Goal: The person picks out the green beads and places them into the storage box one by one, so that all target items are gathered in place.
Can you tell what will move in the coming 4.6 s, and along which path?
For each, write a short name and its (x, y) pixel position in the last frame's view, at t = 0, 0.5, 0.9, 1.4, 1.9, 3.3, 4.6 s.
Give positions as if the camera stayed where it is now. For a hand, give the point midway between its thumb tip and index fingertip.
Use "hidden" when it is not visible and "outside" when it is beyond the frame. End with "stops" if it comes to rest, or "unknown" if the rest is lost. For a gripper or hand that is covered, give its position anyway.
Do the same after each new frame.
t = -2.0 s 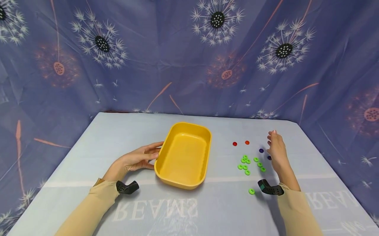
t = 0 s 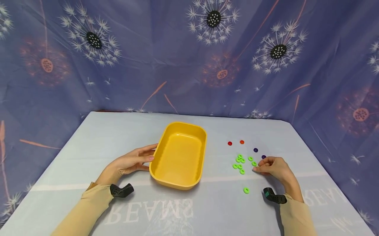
right hand: (258, 170) (259, 172) (259, 173) (259, 172) (262, 164) (177, 131) (170, 145)

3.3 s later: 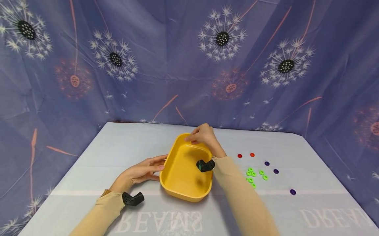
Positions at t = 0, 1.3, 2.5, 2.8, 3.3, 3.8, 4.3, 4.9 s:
right hand: (187, 141) (181, 154) (229, 148) (241, 160) (257, 167) (261, 166) (264, 172) (263, 174)

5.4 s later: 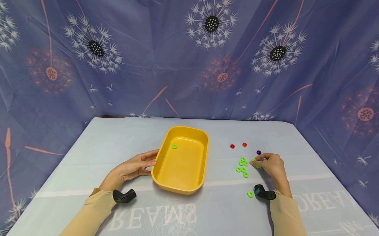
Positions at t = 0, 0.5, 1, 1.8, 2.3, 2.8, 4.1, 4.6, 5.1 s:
green ring bead: (254, 161) (254, 160) (253, 158) (248, 155) (223, 135) (190, 131) hidden (180, 145) (180, 145)
right hand: (255, 164) (255, 163) (255, 161) (249, 156) (222, 137) (190, 133) (180, 146) (181, 142) (214, 135)

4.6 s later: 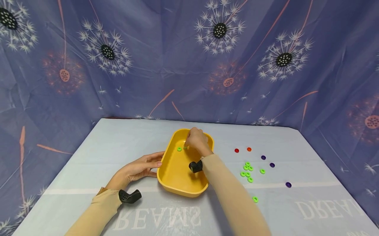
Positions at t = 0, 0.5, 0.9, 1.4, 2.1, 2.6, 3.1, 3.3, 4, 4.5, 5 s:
green ring bead: (247, 164) (247, 164) (247, 164) (247, 164) (247, 165) (247, 165) (245, 163) (245, 159) (212, 130) (187, 134) hidden
right hand: (187, 144) (219, 138) (246, 157) (251, 165) (251, 167) (251, 168) (249, 165) (249, 161) (213, 132) (191, 138) (188, 143)

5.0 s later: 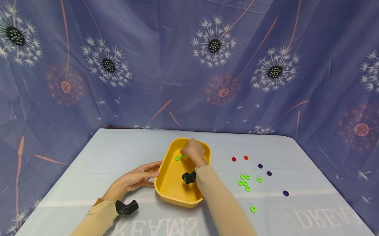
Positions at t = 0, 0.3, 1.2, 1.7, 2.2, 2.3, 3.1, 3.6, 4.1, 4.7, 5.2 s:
green ring bead: (260, 180) (260, 180) (260, 180) (260, 180) (260, 180) (260, 180) (261, 182) hidden hidden hidden (211, 153)
right hand: (186, 151) (186, 151) (210, 143) (247, 162) (256, 178) (257, 178) (263, 183) (263, 185) (263, 183) (254, 174) (214, 155)

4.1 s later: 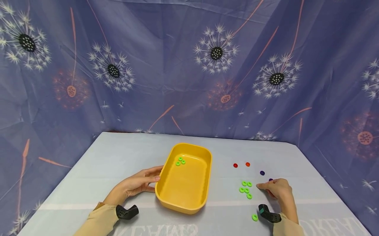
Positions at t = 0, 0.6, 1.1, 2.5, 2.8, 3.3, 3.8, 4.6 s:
green ring bead: hidden hidden (212, 158) hidden hidden hidden (183, 166) (182, 166)
right hand: (264, 190) (256, 180) (216, 160) (181, 157) (181, 164) (181, 166) (182, 165) (210, 148)

